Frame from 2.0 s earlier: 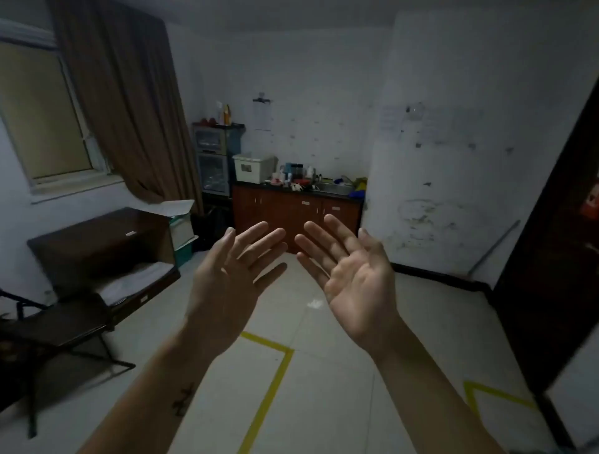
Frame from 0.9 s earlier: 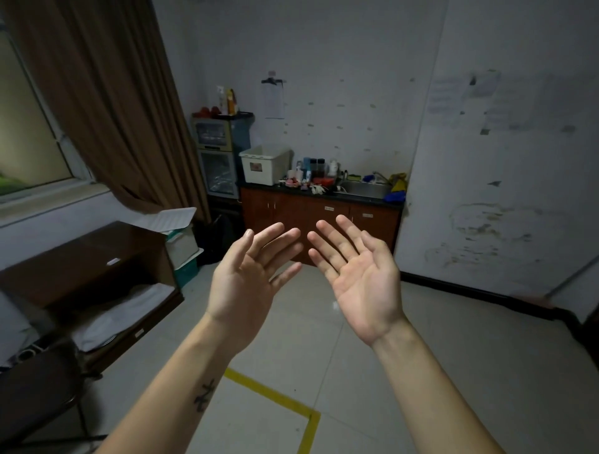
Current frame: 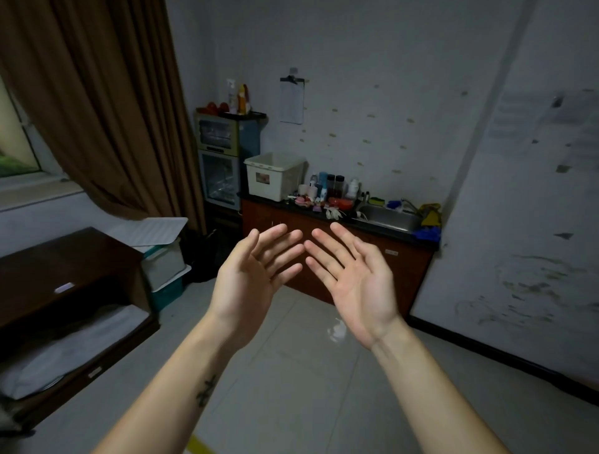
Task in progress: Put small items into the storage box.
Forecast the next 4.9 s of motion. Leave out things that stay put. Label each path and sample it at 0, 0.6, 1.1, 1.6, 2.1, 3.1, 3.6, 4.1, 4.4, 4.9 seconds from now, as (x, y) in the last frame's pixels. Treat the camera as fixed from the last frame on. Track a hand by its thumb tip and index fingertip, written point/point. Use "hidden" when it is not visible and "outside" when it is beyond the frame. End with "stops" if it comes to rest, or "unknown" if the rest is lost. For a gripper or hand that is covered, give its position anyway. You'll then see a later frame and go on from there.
yellow packet with purple band: hidden hidden hidden hidden hidden (312, 199) (312, 199) (315, 197) (316, 197) (317, 186)
left hand: (259, 232)/(287, 228) (243, 168)/(261, 171) (269, 156)/(282, 161) (284, 146)/(293, 149) (288, 153)/(296, 155) (294, 164)/(298, 165) (302, 180)/(306, 184) (303, 185)/(306, 188) (303, 185)/(306, 186) (316, 185)/(317, 183)
right hand: (353, 238)/(331, 224) (299, 177)/(291, 173) (306, 165)/(300, 162) (312, 154)/(307, 154) (311, 158)/(308, 158) (311, 167)/(311, 172) (312, 190)/(311, 190) (312, 198)/(307, 196) (311, 197)/(308, 195) (318, 180)/(320, 181)

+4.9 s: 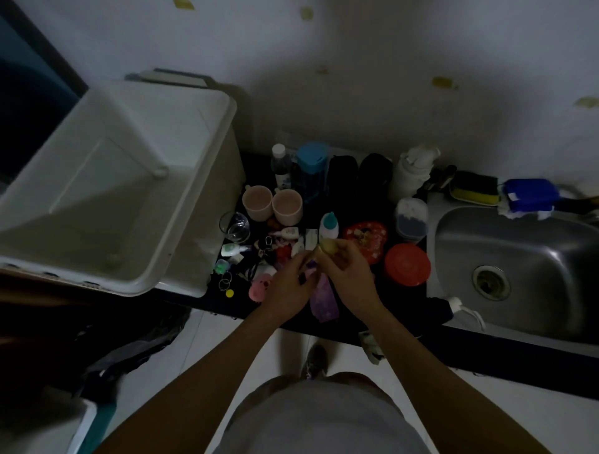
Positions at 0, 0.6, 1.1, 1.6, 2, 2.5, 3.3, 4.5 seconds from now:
yellow packet with purple band: (319, 257) (293, 271) (305, 283) (316, 262) (299, 266) (294, 273) (262, 210) (125, 136)
red card box: (342, 266) (337, 263) (341, 263) (334, 281) (320, 292) (314, 300) (292, 237) (152, 130)
small pink packet: (363, 281) (363, 281) (363, 281) (363, 281) (363, 281) (349, 274) (323, 217) (144, 120)
left hand: (318, 272)/(319, 255) (292, 268)/(297, 271) (301, 282)/(318, 267) (334, 269)/(330, 261) (317, 280)/(311, 267) (313, 287)/(307, 273) (288, 222)/(280, 204) (122, 137)/(129, 114)
right hand: (321, 254)/(325, 246) (342, 280)/(343, 256) (335, 278)/(346, 263) (332, 295)/(337, 276) (357, 297)/(355, 274) (354, 289)/(356, 275) (315, 212)/(309, 222) (145, 127)/(154, 125)

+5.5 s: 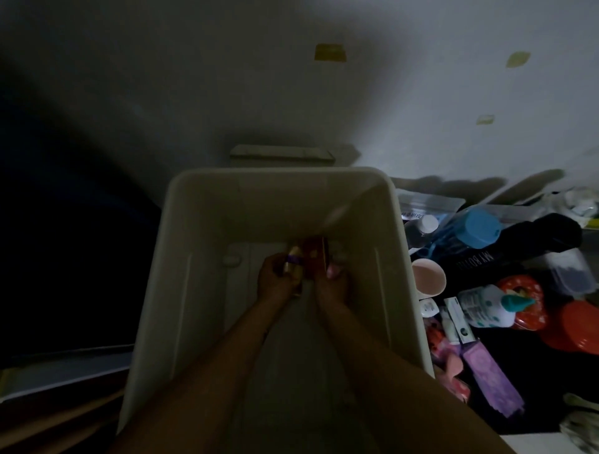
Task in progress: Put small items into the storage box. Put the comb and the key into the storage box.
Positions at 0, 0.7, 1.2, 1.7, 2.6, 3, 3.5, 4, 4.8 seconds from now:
yellow packet with purple band: (295, 265) (297, 266) (298, 261) (300, 263) (306, 274) stops
small pink packet: (333, 271) (334, 271) (333, 255) (337, 262) (337, 262) (337, 262) hidden hidden hidden
left hand: (296, 266)/(286, 257) (294, 282)/(293, 264) (304, 292)/(309, 264) (309, 293)/(309, 263) (328, 291)/(320, 247) (526, 292)/(531, 243) (585, 351)/(594, 320) (511, 366)/(524, 349) (487, 375)/(492, 355)
right hand: (319, 272)/(326, 268) (321, 273)/(329, 267) (327, 271)/(329, 271) (321, 285)/(322, 283) (375, 289)/(376, 259) (555, 298)/(553, 265) (597, 343)/(593, 323) (511, 360)/(504, 347) (480, 352)/(471, 338)

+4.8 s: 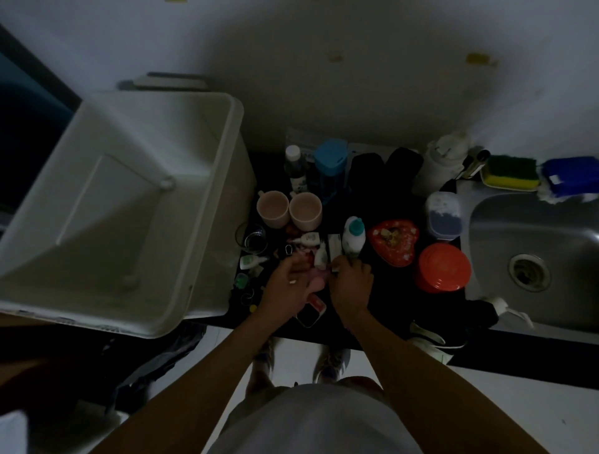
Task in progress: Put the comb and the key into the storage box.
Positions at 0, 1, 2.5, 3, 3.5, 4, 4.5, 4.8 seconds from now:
narrow white box: (335, 251) (329, 261) (278, 272) (267, 275) (261, 273) (264, 275) (267, 280) (271, 264)
small white tube: (321, 256) hidden (310, 251) hidden hidden hidden hidden (316, 237)
left hand: (304, 276)/(309, 259) (320, 275)/(323, 266) (278, 270)/(281, 265) (267, 270)/(269, 266) (261, 268)/(263, 263) (263, 272)/(266, 267) (267, 278)/(272, 275) (272, 259)/(273, 250)
right hand: (335, 275)/(337, 266) (324, 283)/(338, 274) (309, 263)/(314, 255) (303, 249)/(305, 239) (309, 244)/(308, 240) (311, 257)/(310, 239) (318, 250)/(319, 247) (308, 242)/(306, 243)

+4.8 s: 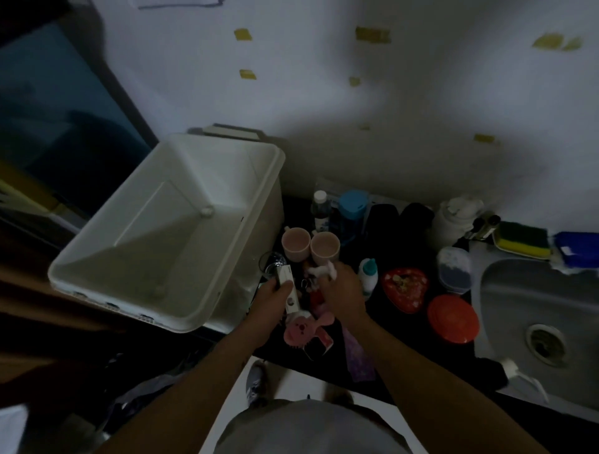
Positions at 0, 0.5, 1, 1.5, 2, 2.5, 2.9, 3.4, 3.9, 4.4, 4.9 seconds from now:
narrow white box: (288, 287) (284, 223) (200, 180) (214, 202) (234, 215) (236, 218) stops
small white glue bottle: (319, 271) (307, 224) (226, 172) (230, 198) (245, 219) (245, 223) (230, 212) (220, 205) stops
small white tube: (331, 271) (330, 223) (244, 169) (242, 199) (254, 223) (253, 227) (235, 212) (234, 204) (226, 201) stops
left hand: (291, 282)/(292, 275) (283, 215)/(292, 215) (195, 171)/(202, 166) (206, 202)/(212, 193) (226, 218)/(232, 214) (226, 218)/(228, 216) (229, 210)/(233, 213) (219, 204)/(220, 206) (222, 201)/(221, 206) (215, 215)/(216, 208) (202, 208)/(204, 199)
right hand: (324, 273)/(322, 274) (316, 228)/(312, 231) (231, 172)/(227, 172) (225, 196)/(239, 196) (241, 216)/(255, 219) (242, 221)/(256, 222) (226, 208)/(226, 206) (228, 204)/(228, 207) (223, 201)/(222, 206) (219, 207)/(223, 206) (206, 199)/(217, 193)

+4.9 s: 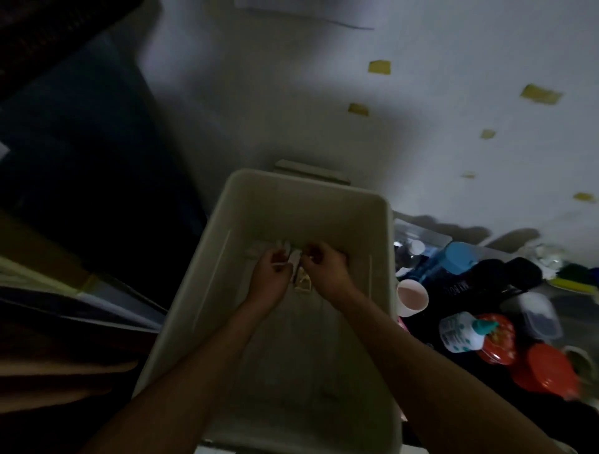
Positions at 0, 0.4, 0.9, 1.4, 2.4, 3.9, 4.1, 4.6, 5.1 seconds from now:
white correction fluid bottle: hidden hidden hidden (376, 356) (376, 356) (396, 365) (410, 369) (437, 370) (477, 378)
small green item: hidden hidden hidden (371, 378) (371, 378) hidden hidden hidden (424, 370)
left hand: (289, 266)/(286, 254) (358, 251)/(352, 234) (495, 318)/(491, 300) (426, 389)/(427, 373) (407, 386)/(407, 371) (385, 386)/(371, 362) (370, 387)/(364, 362) (384, 381)/(374, 376) (424, 366)/(426, 363)
right hand: (304, 260)/(308, 248) (386, 249)/(383, 227) (492, 316)/(484, 297) (452, 379)/(444, 370) (416, 367)/(409, 352) (406, 363)/(404, 359) (417, 365)/(415, 366) (446, 356)/(441, 359) (473, 340)/(469, 357)

